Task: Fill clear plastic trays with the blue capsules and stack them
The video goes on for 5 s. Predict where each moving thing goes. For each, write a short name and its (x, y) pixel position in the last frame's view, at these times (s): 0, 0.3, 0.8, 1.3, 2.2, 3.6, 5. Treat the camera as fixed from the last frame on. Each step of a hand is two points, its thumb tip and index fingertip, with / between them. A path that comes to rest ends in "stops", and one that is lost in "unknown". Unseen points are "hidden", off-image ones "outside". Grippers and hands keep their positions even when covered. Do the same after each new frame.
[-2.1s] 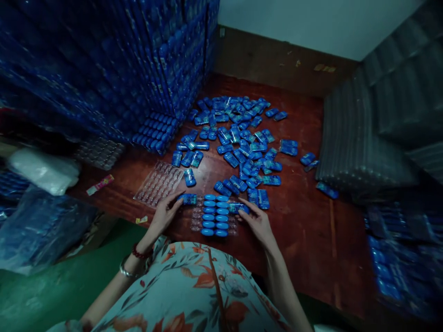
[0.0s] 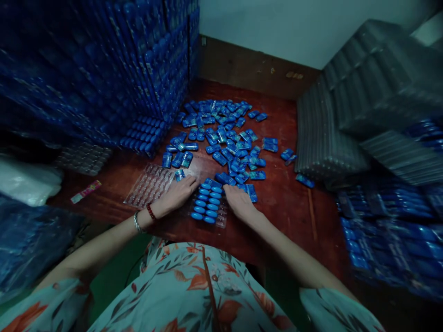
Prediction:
blue capsule: hidden (227, 193) (233, 184) stops
blue capsule: hidden hidden (212, 176) (188, 186) (195, 183) (199, 180) (199, 180)
blue capsule: hidden hidden (231, 176) (230, 199) hidden (230, 189) (230, 189)
blue capsule: hidden hidden hidden hidden hidden (186, 198) (195, 186)
left hand: (194, 190)/(200, 187) (197, 185)/(204, 177) (215, 171)/(208, 173) (178, 193)/(177, 188) (191, 195)/(196, 192) (177, 204)/(183, 198) (248, 205)/(253, 193)
right hand: (226, 196)/(224, 195) (229, 192)/(226, 187) (228, 174)/(226, 167) (235, 207)/(227, 201) (224, 203)/(220, 203) (232, 209)/(228, 203) (256, 200)/(258, 193)

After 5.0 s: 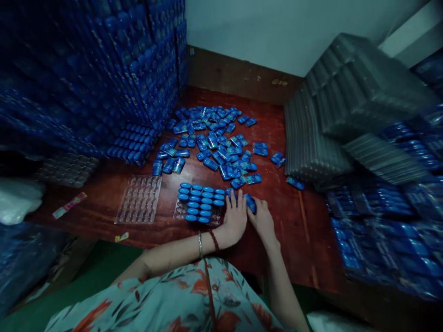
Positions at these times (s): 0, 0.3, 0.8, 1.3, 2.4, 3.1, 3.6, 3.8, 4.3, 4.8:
blue capsule: (232, 194) (234, 211) (233, 242) (174, 205) (184, 200) stops
blue capsule: (250, 203) (259, 218) (240, 213) (219, 209) hidden (224, 195) stops
blue capsule: hidden hidden hidden (168, 165) (168, 165) (163, 160) (159, 204) (176, 206) (183, 200) (189, 194)
blue capsule: hidden hidden hidden (178, 164) (178, 164) (179, 162) (228, 211) (220, 213) (221, 207) (222, 201)
left hand: (240, 210)/(245, 198) (240, 220)/(242, 215) (225, 239)/(237, 239) (168, 210)/(170, 204) (182, 208)/(191, 207) (175, 165)/(173, 160) (160, 207)/(156, 195) (167, 210)/(171, 205) (181, 214)/(189, 212) (185, 197)/(194, 192)
right hand: (248, 205)/(250, 197) (257, 221)/(261, 215) (246, 216)/(250, 211) (230, 218)/(219, 209) (225, 211)/(213, 205) (180, 170)/(179, 158) (233, 214)/(232, 208) (225, 218)/(219, 212) (223, 219)/(215, 219) (226, 203)/(221, 197)

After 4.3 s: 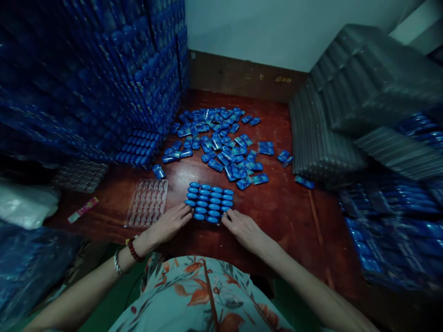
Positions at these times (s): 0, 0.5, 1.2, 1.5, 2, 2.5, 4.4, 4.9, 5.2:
clear plastic tray: (208, 203) (208, 203) (208, 203) (208, 203) (208, 203) (208, 203) (123, 143) (126, 141) (126, 141)
blue capsule: hidden hidden (236, 172) (198, 154) (188, 208) (192, 204) hidden hidden hidden
blue capsule: (244, 183) (244, 183) (248, 196) (252, 196) (238, 223) (229, 213) hidden hidden hidden
left hand: (189, 217)/(196, 215) (192, 199)/(200, 194) (234, 171)/(237, 171) (204, 160)/(203, 151) (183, 212)/(189, 206) (186, 212)/(195, 208) (128, 161)/(110, 161) (170, 163)/(162, 152) (181, 163)/(175, 154)
right hand: (230, 221)/(223, 221) (233, 205)/(227, 198) (247, 201)/(248, 193) (248, 190)/(250, 186) (244, 216)/(241, 214) (238, 220)/(228, 211) (140, 118)/(139, 116) (187, 121)/(185, 119) (186, 109)/(188, 108)

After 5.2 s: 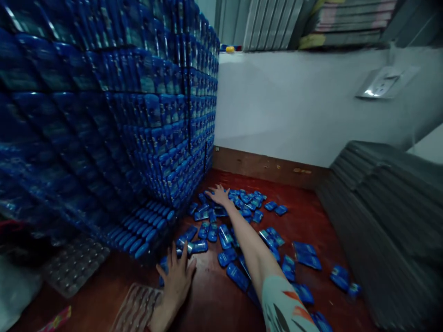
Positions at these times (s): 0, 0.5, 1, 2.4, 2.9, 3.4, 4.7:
clear plastic tray: (137, 310) (137, 310) (137, 310) (137, 310) (137, 310) (137, 310) outside
left hand: (190, 260)/(186, 243) (204, 237)/(202, 225) (239, 196)/(234, 188) (218, 205)/(213, 198) (220, 237)/(218, 229) (168, 324)/(172, 296) outside
right hand: (206, 192)/(208, 189) (220, 227)/(216, 217) (269, 195)/(269, 192) (285, 243)/(284, 236) (298, 288)/(293, 275) (317, 284)/(315, 275) outside

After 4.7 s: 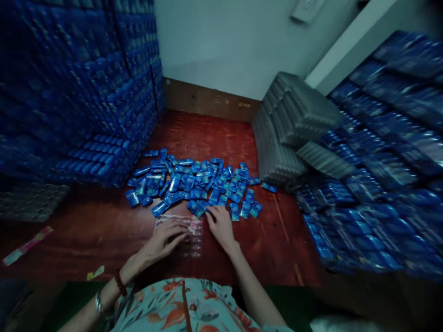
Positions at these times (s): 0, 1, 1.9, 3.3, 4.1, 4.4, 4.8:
blue capsule: hidden (193, 208) (167, 216) (183, 213) (181, 213) stops
blue capsule: hidden (204, 207) (199, 224) (197, 226) (194, 215) (189, 213) (191, 216)
left hand: (184, 233)/(191, 230) (193, 211)/(196, 207) (165, 219)/(166, 214) (178, 218)/(184, 215) (179, 217)/(184, 220) (180, 218)/(186, 215) (173, 197)/(165, 192)
right hand: (210, 211)/(205, 205) (208, 211)/(206, 203) (204, 224)/(202, 219) (204, 230)/(196, 220) (200, 218)/(198, 218) (197, 215)/(193, 213) (200, 195)/(198, 187)

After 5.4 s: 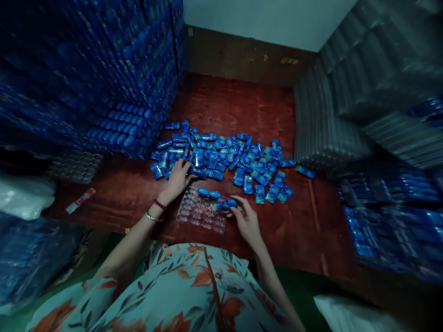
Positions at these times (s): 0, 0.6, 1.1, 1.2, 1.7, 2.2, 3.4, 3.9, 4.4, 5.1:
blue capsule: (194, 172) (194, 204) (197, 201) (197, 200) (200, 198) stops
blue capsule: (226, 204) (214, 204) (212, 202) (212, 204) (212, 200) stops
blue capsule: hidden (183, 181) (183, 181) (183, 181) (184, 180) (173, 194) (189, 202) stops
blue capsule: hidden hidden hidden (215, 174) (214, 173) (234, 184) (211, 205) stops
blue capsule: hidden hidden hidden hidden hidden hidden hidden (198, 174) (164, 190) (151, 201)
left hand: (194, 173)/(193, 168) (187, 206)/(192, 201) (201, 206)/(209, 202) (201, 206)/(208, 202) (189, 191)/(189, 179) (174, 197)/(174, 192) (190, 198)/(196, 190) (196, 176)/(199, 171) (163, 193)/(167, 189) (184, 207)/(186, 201)
right hand: (233, 205)/(231, 196) (219, 209)/(210, 204) (219, 207)/(212, 202) (219, 207)/(211, 202) (221, 177)/(216, 175) (231, 186)/(230, 177) (221, 208)/(216, 197) (234, 185)/(232, 173) (236, 191)/(226, 180) (222, 207)/(218, 197)

